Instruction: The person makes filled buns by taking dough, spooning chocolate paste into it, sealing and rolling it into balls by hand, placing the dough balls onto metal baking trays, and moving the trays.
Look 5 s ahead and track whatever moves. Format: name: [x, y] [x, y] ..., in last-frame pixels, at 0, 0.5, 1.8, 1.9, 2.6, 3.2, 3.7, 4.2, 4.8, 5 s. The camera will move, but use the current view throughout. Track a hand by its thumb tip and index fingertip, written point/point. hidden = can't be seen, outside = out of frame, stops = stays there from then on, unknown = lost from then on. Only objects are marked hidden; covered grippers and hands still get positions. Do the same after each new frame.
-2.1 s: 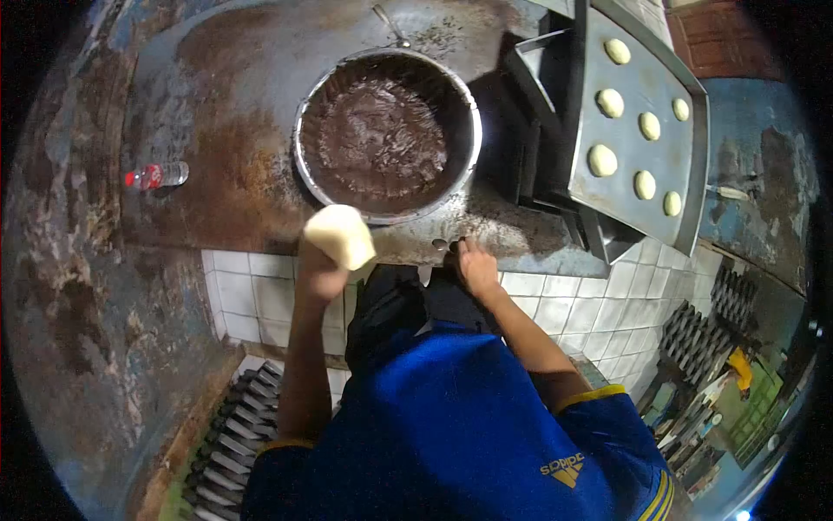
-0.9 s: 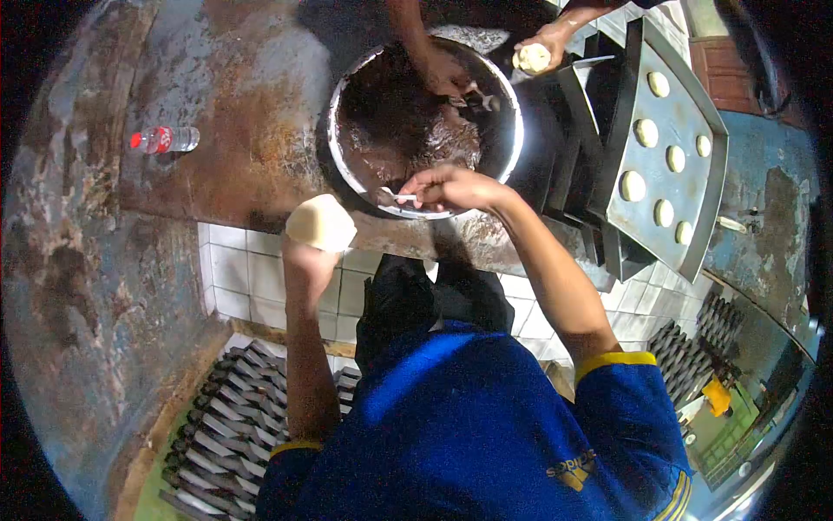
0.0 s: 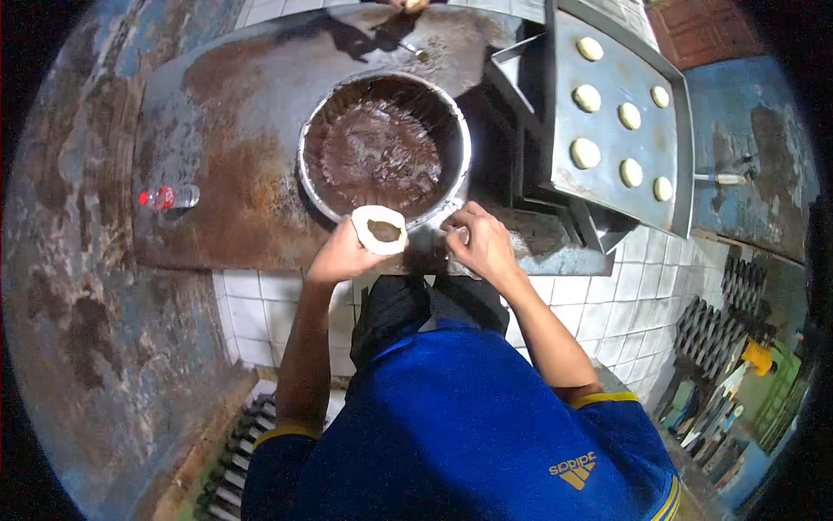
pale dough ball: [380, 229] [420, 234] [434, 204] [456, 215] [693, 193] [720, 181] [690, 143] [673, 140] stops
left hand: [402, 248]/[396, 227] [438, 265]/[450, 229] [438, 200]/[446, 181] [448, 201]/[458, 185] [733, 218]/[731, 180] [734, 197]/[731, 152] [700, 161]/[698, 110] [592, 133]/[567, 86] [584, 172]/[556, 153] [575, 173]/[570, 157]
right hand: [458, 232]/[458, 222] [439, 236]/[433, 213] [450, 249]/[447, 162] [454, 261]/[444, 179] [692, 188]/[689, 164] [720, 214]/[709, 201] [693, 148]/[692, 131] [696, 117]/[674, 112] [754, 196]/[738, 171] [697, 267]/[669, 261]

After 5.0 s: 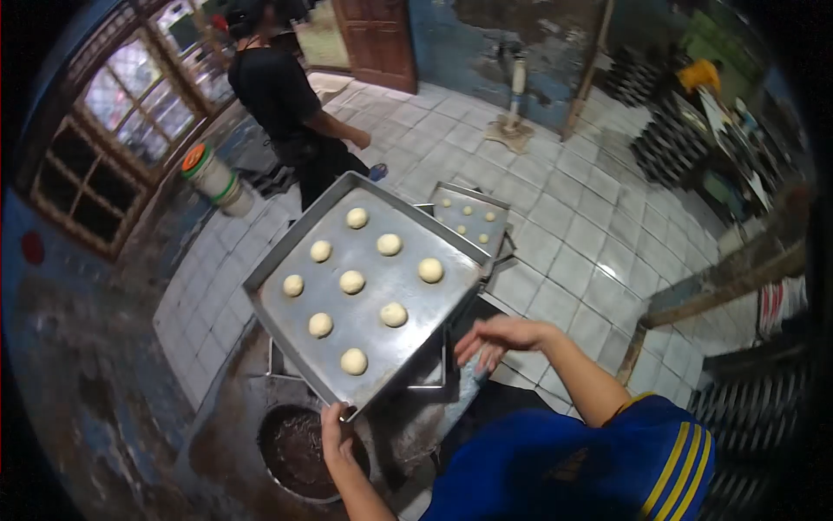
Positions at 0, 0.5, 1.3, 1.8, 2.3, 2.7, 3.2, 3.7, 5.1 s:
metal baking tray with evenly spaced buns: [359, 287] [467, 230] [504, 203] [465, 208] [478, 221] stops
pale dough ball: [389, 244] [506, 194] [524, 201] [485, 206] [484, 217] [484, 217] [484, 217] [484, 217] hidden
pale dough ball: hidden hidden [410, 339] [410, 339] [410, 339] [406, 343] [410, 352] [374, 417] outside
left hand: [342, 404]/[340, 389] [458, 351]/[438, 326] [524, 274]/[511, 277] [513, 327]/[504, 332] [510, 301]/[504, 301] [406, 381]/[409, 376] [371, 393]/[371, 381] [325, 471]/[353, 442] outside/[303, 520]
right hand: [474, 326]/[459, 349] [541, 283]/[529, 280] [529, 228]/[529, 231] [485, 237]/[487, 236] [468, 191]/[462, 205] [410, 344]/[396, 334] [409, 366]/[395, 360] [359, 456]/[363, 447] [419, 459]/[408, 456]

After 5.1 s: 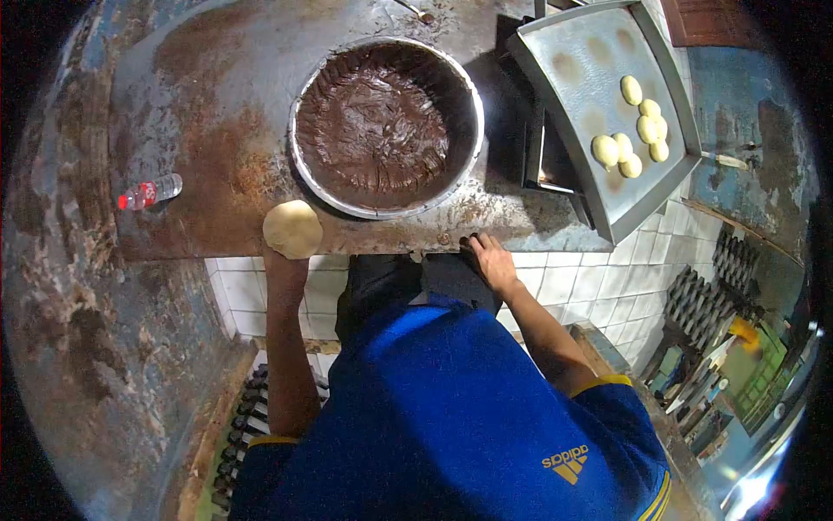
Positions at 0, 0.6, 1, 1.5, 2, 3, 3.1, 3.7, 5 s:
metal spoon: [469, 242] [430, 232] [401, 153] [399, 169] [400, 179] [485, 211] [489, 215] [497, 223] [497, 223]
pale dough ball: [293, 229] [297, 222] [288, 228] [287, 224] [292, 226] [387, 210] [413, 223] [497, 252] [448, 241]
left hand: [305, 237]/[288, 219] [312, 229]/[299, 211] [303, 224]/[288, 209] [308, 218]/[285, 206] [308, 223]/[288, 211] [427, 229]/[414, 210] [462, 255]/[443, 231] [549, 334]/[543, 290] [449, 334]/[491, 285]
right hand: [480, 255]/[473, 240] [450, 240]/[446, 224] [417, 169]/[401, 153] [412, 176]/[401, 162] [411, 181]/[409, 173] [500, 231]/[497, 220] [499, 235]/[501, 221] [568, 345]/[571, 306] [467, 424]/[507, 403]

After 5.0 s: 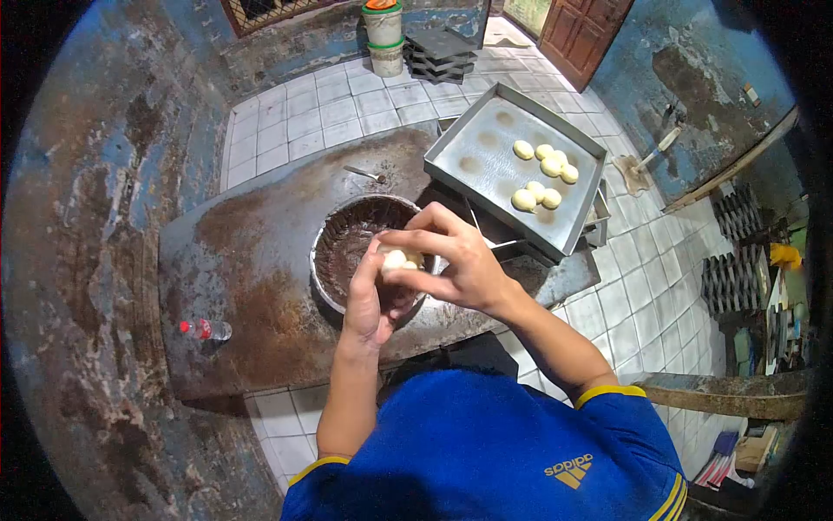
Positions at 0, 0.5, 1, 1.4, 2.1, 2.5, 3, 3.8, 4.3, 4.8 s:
metal spoon: [483, 302] [483, 302] [483, 302] [483, 302] [483, 302] [483, 302] [483, 302] [483, 302] [483, 302] [411, 300]
pale dough ball: [401, 262] [436, 218] [518, 202] [490, 167] [466, 164] stops
pale dough ball: [523, 150] [523, 150] [523, 150] [523, 150] [523, 150] [523, 150] [509, 153] [418, 205] [417, 280] [325, 351]
left hand: [380, 249]/[400, 237] [483, 185]/[462, 157] [565, 162]/[533, 126] [508, 149]/[486, 132] [442, 252]/[398, 244] [468, 221]/[428, 206] [479, 171]/[467, 168] [395, 177]/[410, 183] [438, 283]/[417, 258] [339, 345]/[319, 341]
right hand: [397, 279]/[388, 232] [453, 215]/[450, 181] [545, 163]/[527, 154] [503, 147]/[494, 129] [464, 132]/[453, 139] [488, 134]/[478, 120] [516, 146]/[511, 147] [415, 163]/[414, 177] [434, 238]/[441, 245] [424, 303]/[420, 290]

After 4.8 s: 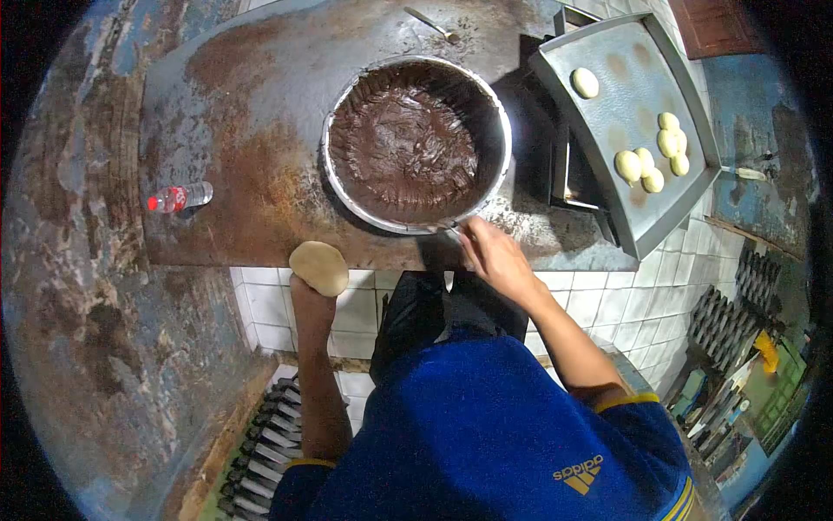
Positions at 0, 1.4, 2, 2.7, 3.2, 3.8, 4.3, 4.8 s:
metal spoon: [450, 231] [400, 202] [368, 249] hidden hidden hidden hidden hidden
pale dough ball: [319, 268] [313, 264] [346, 251] [403, 239] [430, 278] [428, 269] [494, 226] [696, 235]
left hand: [340, 273]/[314, 258] [331, 276]/[312, 258] [363, 262]/[352, 240] [418, 263]/[416, 231] [441, 313]/[447, 260] [439, 286]/[433, 239] [530, 253]/[489, 182] [755, 279]/[765, 222]
right hand: [468, 250]/[468, 230] [410, 204]/[404, 199] [416, 280]/[389, 261] [474, 273]/[487, 215] [453, 313]/[440, 271] [459, 297]/[445, 249] [533, 248]/[508, 206] [701, 245]/[702, 199]

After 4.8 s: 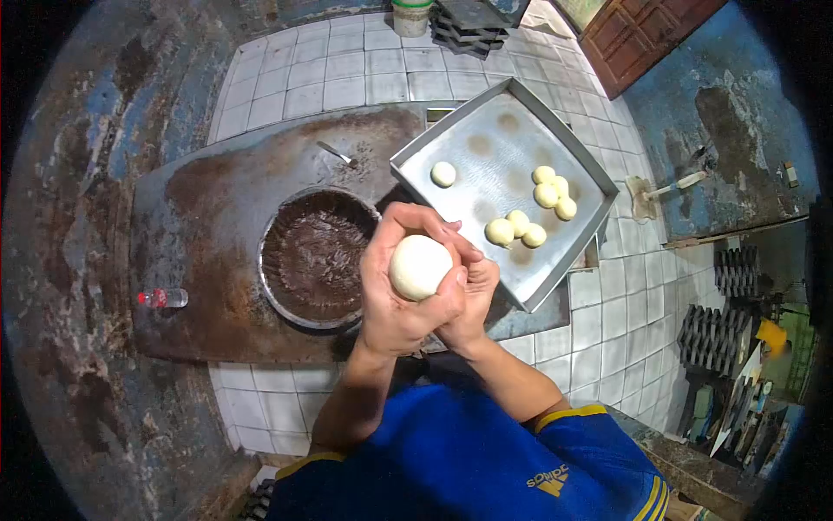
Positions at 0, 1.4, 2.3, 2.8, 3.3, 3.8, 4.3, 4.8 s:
metal spoon: hidden hidden hidden hidden hidden [407, 329] [319, 273] [320, 305]
pale dough ball: [420, 267] [474, 145] stops
pale dough ball: [534, 236] [534, 236] [528, 250] [398, 264] [337, 319] [300, 329] [242, 348] [234, 348]
left hand: [462, 275]/[437, 225] [474, 221]/[427, 181] [518, 215]/[523, 215] [347, 236]/[381, 242] [353, 336]/[342, 287] [298, 330]/[298, 319] [254, 349]/[238, 336] [248, 346]/[230, 337]
right hand: [422, 272]/[421, 238] [468, 129]/[461, 121] [537, 258]/[532, 242] [379, 247]/[383, 246] [301, 289]/[314, 288] [410, 339]/[412, 328] [326, 290]/[317, 281] [328, 302]/[322, 302]

